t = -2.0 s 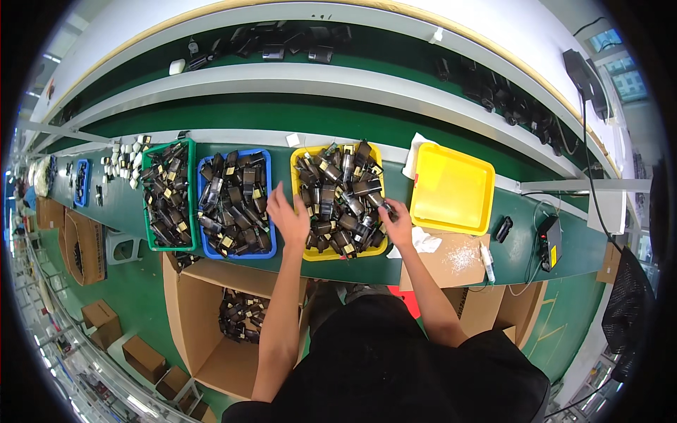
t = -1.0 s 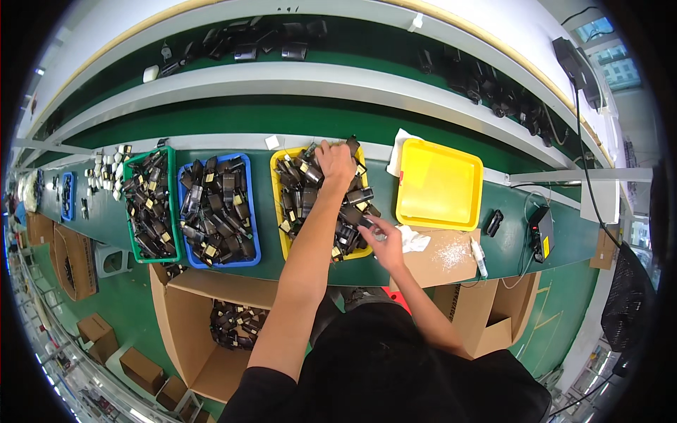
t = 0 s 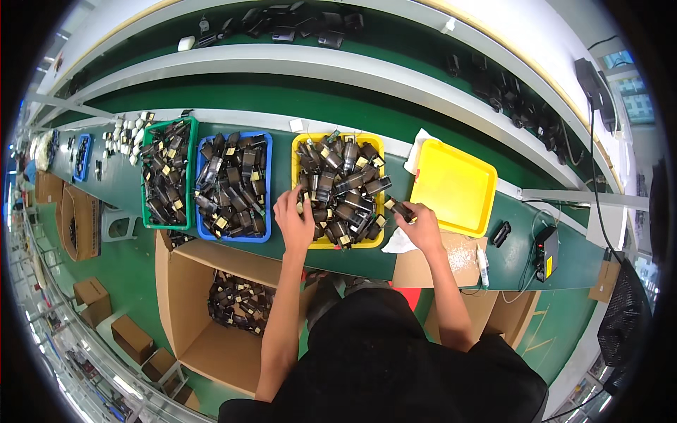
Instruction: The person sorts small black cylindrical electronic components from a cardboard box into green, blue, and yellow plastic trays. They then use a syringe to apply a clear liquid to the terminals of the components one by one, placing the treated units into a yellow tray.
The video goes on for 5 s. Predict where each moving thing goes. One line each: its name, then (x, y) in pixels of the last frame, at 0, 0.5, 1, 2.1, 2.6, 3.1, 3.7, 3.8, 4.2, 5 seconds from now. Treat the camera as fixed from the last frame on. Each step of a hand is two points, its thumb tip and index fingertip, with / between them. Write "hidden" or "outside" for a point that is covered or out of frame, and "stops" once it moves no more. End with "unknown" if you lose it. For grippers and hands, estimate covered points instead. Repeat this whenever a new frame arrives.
yellow tray full of black components: (340, 190) (340, 190) (337, 191) (259, 275) outside outside outside stops
black cylindrical component: (401, 209) (342, 200) hidden hidden hidden hidden hidden hidden hidden hidden
left hand: (308, 201)/(300, 188) (290, 218)/(279, 207) (295, 199)/(289, 192) (183, 288)/(152, 241) outside outside (236, 266)/(222, 253) (248, 280)/(237, 267) (257, 273)/(246, 259) (215, 225)/(201, 224)
right hand: (397, 216)/(404, 204) (347, 210)/(354, 191) (386, 207)/(384, 204) (447, 320)/(437, 251) outside outside (318, 157)/(322, 145) (308, 162)/(310, 148) unknown

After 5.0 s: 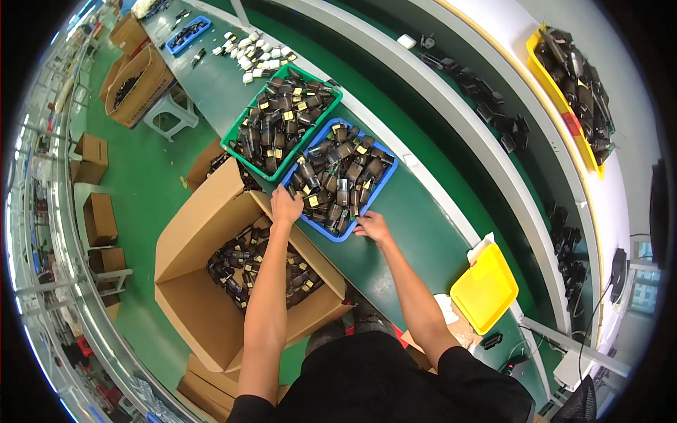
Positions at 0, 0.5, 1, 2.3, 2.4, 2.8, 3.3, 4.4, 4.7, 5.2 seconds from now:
blue tray full of black components: (338, 179) (367, 201) (416, 243) (612, 235) (615, 240) (621, 245) (610, 246) stops
green tray full of black components: (281, 122) (281, 122) (281, 122) (281, 122) (281, 122) (281, 122) (281, 122) (316, 139) (357, 174) (390, 212)
left hand: (297, 196)/(280, 185) (321, 199)/(312, 192) (367, 234)/(363, 225) (610, 199)/(593, 184) (612, 225)/(604, 198) (577, 238)/(576, 227) (501, 236)/(494, 231) (317, 204)/(318, 194) (346, 244)/(348, 235) (355, 279)/(359, 265)
right hand: (358, 217)/(357, 216) (389, 240)/(392, 239) (428, 290)/(434, 287) (606, 283)/(601, 282) (607, 283)/(602, 280) (597, 312)/(592, 301) (582, 290)/(563, 288) (419, 288)/(422, 295) (429, 296)/(427, 305) (462, 303)/(458, 303)

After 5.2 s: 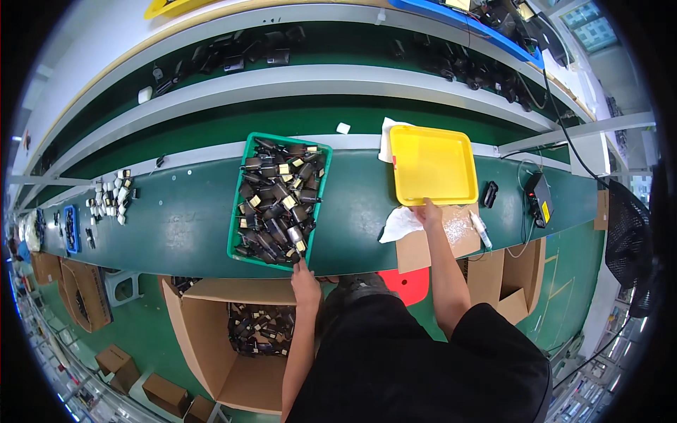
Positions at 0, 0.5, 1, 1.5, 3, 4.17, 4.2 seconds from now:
green tray full of black components: (279, 202) (249, 202) (280, 202) (279, 204) (430, 173) (433, 166) (433, 166)
empty yellow tray: (433, 166) (337, 196) (175, 230) (178, 238) (215, 217) (247, 220) (247, 221)
small white cube: (343, 128) (343, 128) (343, 128) (343, 128) (343, 128) (304, 138) (295, 142)
left hand: (311, 272)/(304, 260) (314, 258)/(308, 243) (178, 275)/(173, 268) (176, 281)/(174, 273) (194, 251)/(194, 245) (253, 270)/(239, 271) (254, 271)/(239, 272)
right hand: (427, 195)/(424, 197) (397, 239)/(390, 232) (312, 211)/(318, 198) (309, 215)/(311, 208) (445, 202)/(439, 202) (311, 152)/(307, 137) (301, 158)/(297, 143)

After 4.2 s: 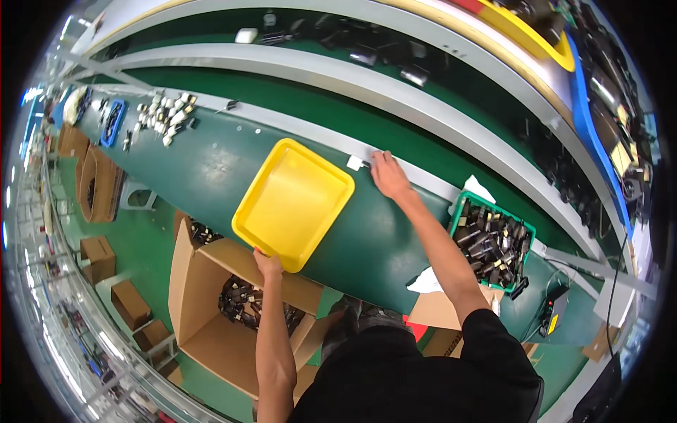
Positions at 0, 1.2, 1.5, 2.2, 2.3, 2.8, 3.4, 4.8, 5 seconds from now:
empty yellow tray: (293, 204) (347, 228) (341, 245) (376, 237) (381, 237) (297, 194) (287, 192) stops
small white cube: (379, 157) (188, 152) stops
left hand: (277, 252)/(261, 245) (299, 238)/(291, 214) (297, 256)/(287, 236) (275, 314)/(267, 299) (275, 313)/(267, 299) (284, 312)/(279, 297) (285, 322)/(277, 315) (277, 309)/(284, 315) (277, 308)/(286, 311)
right hand: (375, 172)/(378, 155) (400, 244)/(410, 238) (385, 273)/(389, 273) (368, 279)/(363, 282) (378, 279)/(374, 280) (311, 233)/(308, 234) (264, 307)/(263, 306) (293, 282)/(303, 276) (294, 282)/(302, 278)

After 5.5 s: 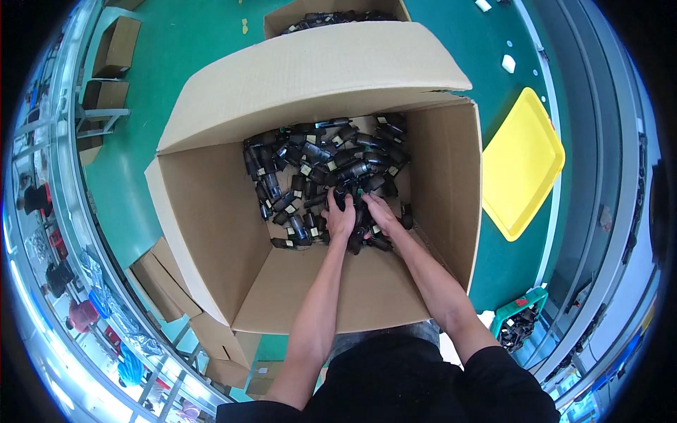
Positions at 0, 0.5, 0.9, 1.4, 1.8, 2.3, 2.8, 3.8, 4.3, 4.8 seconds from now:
handful of black components: (358, 214) (331, 216) (498, 282) (536, 288) (525, 276) (530, 274) (525, 277) stops
left hand: (348, 195)/(329, 188) (320, 215)/(314, 193) (522, 332)/(525, 257) (546, 284)/(552, 274) (536, 279)/(538, 268) (526, 262)/(535, 255) (488, 269)/(495, 257) (267, 152)/(239, 156) (276, 136)/(253, 135) (288, 160)/(270, 152)
right hand: (364, 193)/(363, 195) (348, 207)/(343, 203) (533, 325)/(542, 300) (543, 299)/(543, 295) (527, 293)/(527, 294) (530, 285)/(539, 284) (547, 260)/(558, 260) (338, 146)/(350, 129) (297, 139)/(313, 123) (309, 150)/(332, 138)

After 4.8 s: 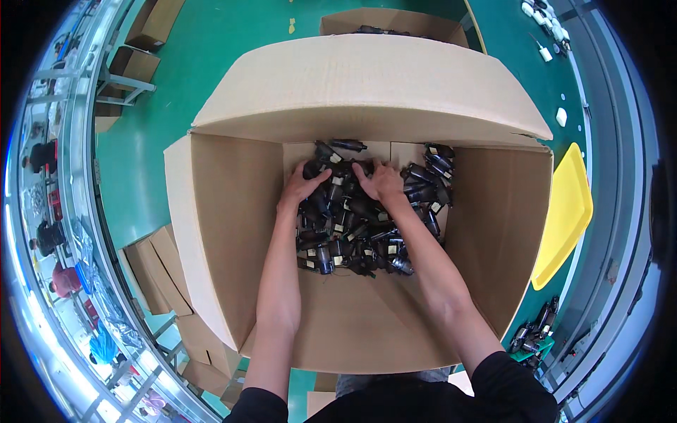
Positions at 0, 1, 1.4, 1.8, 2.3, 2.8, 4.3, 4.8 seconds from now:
empty yellow tray: (564, 215) (564, 215) (564, 215) (564, 215) (564, 215) (564, 215) (564, 215) (544, 205)
handful of black components: (338, 182) (393, 218) (592, 348) (543, 390) (536, 328) (534, 318) stops
black cylindrical component: hidden hidden hidden hidden hidden (561, 323) (557, 314) (533, 356)
left hand: (329, 173)/(308, 160) (401, 206)/(393, 199) (607, 343)/(602, 318) (559, 393)/(560, 380) (555, 334)/(546, 320) (550, 312)/(554, 298) (542, 301)/(556, 286) (521, 276)/(525, 261)
right hand: (355, 167)/(378, 159) (438, 198)/(417, 189) (607, 358)/(607, 337) (551, 399)/(554, 385) (547, 344)/(539, 330) (542, 338)/(536, 336) (555, 313)/(562, 314) (534, 353)/(544, 350)

